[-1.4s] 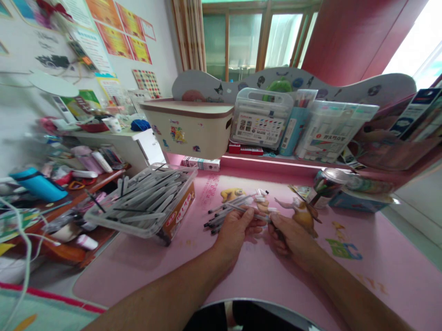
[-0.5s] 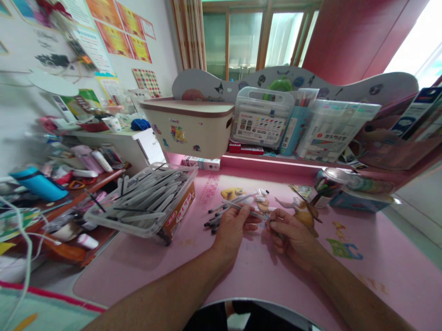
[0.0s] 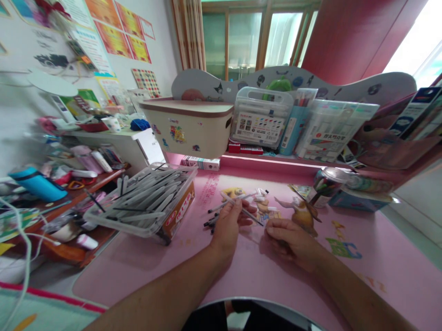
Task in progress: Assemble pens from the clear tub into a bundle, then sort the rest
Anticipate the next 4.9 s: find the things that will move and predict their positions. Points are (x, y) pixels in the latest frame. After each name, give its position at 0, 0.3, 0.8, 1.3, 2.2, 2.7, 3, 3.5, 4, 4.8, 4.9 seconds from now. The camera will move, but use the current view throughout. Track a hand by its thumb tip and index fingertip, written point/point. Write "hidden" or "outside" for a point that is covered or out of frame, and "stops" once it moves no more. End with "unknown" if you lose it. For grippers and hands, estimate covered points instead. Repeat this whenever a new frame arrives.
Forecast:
gray gel pen: (243, 209) (238, 222) (255, 217) (254, 229) (261, 246) (263, 229) (265, 223) (192, 185) (134, 159) hidden hidden
left hand: (242, 198)/(246, 205) (234, 201)/(239, 199) (269, 223)/(267, 221) (259, 218)/(262, 220) (263, 225)/(271, 224) (267, 233)/(268, 237) (276, 233)/(273, 239) (202, 211)/(205, 209) (146, 167)/(145, 172) (140, 173)/(147, 173) (137, 172)/(146, 172)
right hand: (265, 231)/(272, 238) (284, 277)/(288, 282) (262, 240)/(265, 247) (274, 220)/(270, 215) (259, 246)/(246, 223) (282, 221)/(267, 207) (267, 219)/(258, 211) (256, 227)/(247, 219) (256, 228)/(246, 218) (256, 227)/(247, 220) (256, 228)/(248, 223)

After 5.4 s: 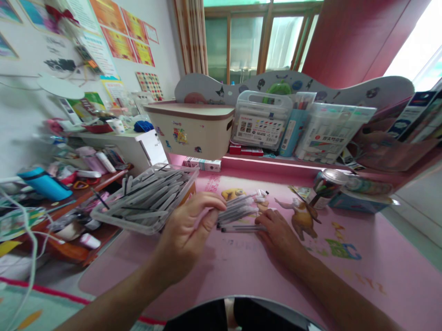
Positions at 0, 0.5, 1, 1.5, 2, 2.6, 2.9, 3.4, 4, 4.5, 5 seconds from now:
gray gel pen: (247, 228) (250, 215) (261, 201) (253, 217) (251, 219) (251, 223) (248, 249) (247, 213) stops
left hand: (216, 211)/(224, 212) (280, 282)/(278, 263) (269, 246)/(270, 228) (263, 223)/(263, 226) (262, 221)/(260, 232) (254, 207)/(251, 221) (268, 227)/(257, 249) (260, 216)/(261, 217) (257, 208)/(257, 212) stops
right hand: (261, 229)/(255, 227) (268, 220)/(262, 218) (273, 215)/(267, 219) (261, 230)/(250, 230) (262, 231)/(263, 244) (266, 222)/(258, 235) (271, 216)/(268, 220) (269, 216)/(271, 223) (266, 216)/(271, 228) (270, 211)/(272, 228) (267, 219)/(271, 224)

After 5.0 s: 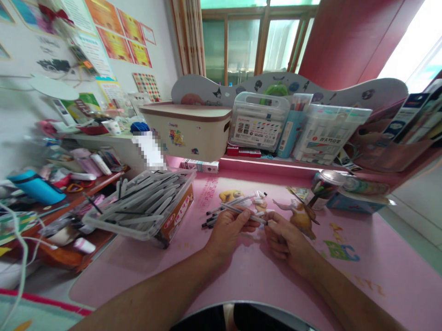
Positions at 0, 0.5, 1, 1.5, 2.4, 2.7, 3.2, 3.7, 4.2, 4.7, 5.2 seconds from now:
gray gel pen: (246, 214) (247, 216) (247, 216) (246, 215) (229, 214) (226, 212) (240, 216) (251, 238) (254, 256) (251, 217) hidden
left hand: (253, 209)/(254, 215) (254, 210)/(254, 216) (254, 210)/(254, 216) (252, 210)/(253, 216) (226, 198)/(231, 202) (231, 203)/(229, 199) (251, 211)/(251, 220) (261, 234)/(264, 237) (264, 240)/(267, 238) (263, 225)/(259, 231) unknown
right hand: (266, 221)/(269, 226) (268, 215)/(268, 230) (266, 218)/(269, 232) (264, 220)/(268, 229) (267, 262)/(275, 263) (268, 249)/(272, 250) (257, 230)/(258, 234) (268, 235)/(260, 237) (258, 243)/(247, 242) (277, 224)/(272, 216) (274, 222)/(269, 216)

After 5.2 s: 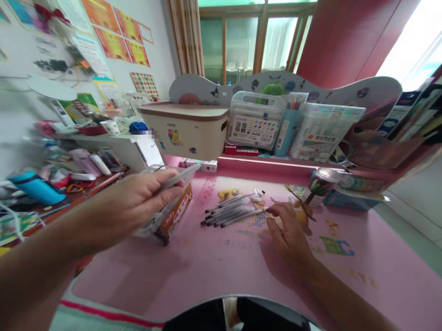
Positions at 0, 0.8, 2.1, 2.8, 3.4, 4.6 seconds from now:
gray gel pen: hidden hidden (238, 218) (246, 216) (251, 223) (242, 215)
right hand: (270, 219)/(266, 213) (268, 221)/(263, 214) (266, 222)/(254, 209) (267, 226)/(260, 224) (258, 234)/(253, 236) (256, 225)/(254, 232)

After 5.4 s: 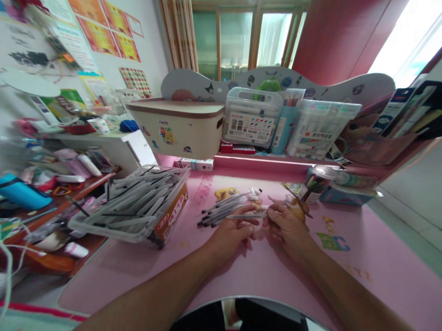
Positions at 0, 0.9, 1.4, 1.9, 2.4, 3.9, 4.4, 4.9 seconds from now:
gray gel pen: (247, 216) (246, 213) (244, 213) (241, 214) (238, 213) (229, 211) (222, 208) (213, 200)
left hand: (258, 226)/(257, 211) (242, 209)/(242, 209) (247, 211)/(245, 210) (247, 210)/(246, 210) (247, 211)/(248, 212) (241, 205)/(240, 207) (237, 201)/(237, 205) (215, 192)/(217, 195)
right hand: (266, 209)/(269, 214) (266, 207)/(260, 219) (261, 214)/(264, 231) (257, 218)/(259, 220) (260, 215)/(261, 222) (264, 227)/(267, 220) (256, 228)/(262, 230) (265, 237)/(270, 240)

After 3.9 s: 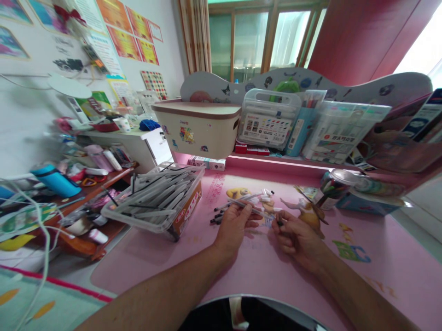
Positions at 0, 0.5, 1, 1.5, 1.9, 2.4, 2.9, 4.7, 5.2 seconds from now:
gray gel pen: (250, 210) (242, 205) (228, 198) (256, 223) (250, 230) (258, 233) (259, 235) (210, 227) (116, 156)
left hand: (254, 205)/(252, 208) (250, 201)/(249, 206) (229, 191)/(230, 194) (266, 218)/(263, 218) (253, 215)/(256, 217) (268, 234)/(270, 227) (267, 236)/(269, 222) (226, 213)/(228, 222) (130, 170)/(135, 172)
right hand: (278, 229)/(280, 222) (269, 230)/(274, 232) (279, 239)/(284, 243) (272, 231)/(276, 234) (287, 204)/(268, 218) (298, 202)/(272, 210) (293, 213)/(264, 211) (276, 221)/(273, 216) (275, 222)/(273, 218)

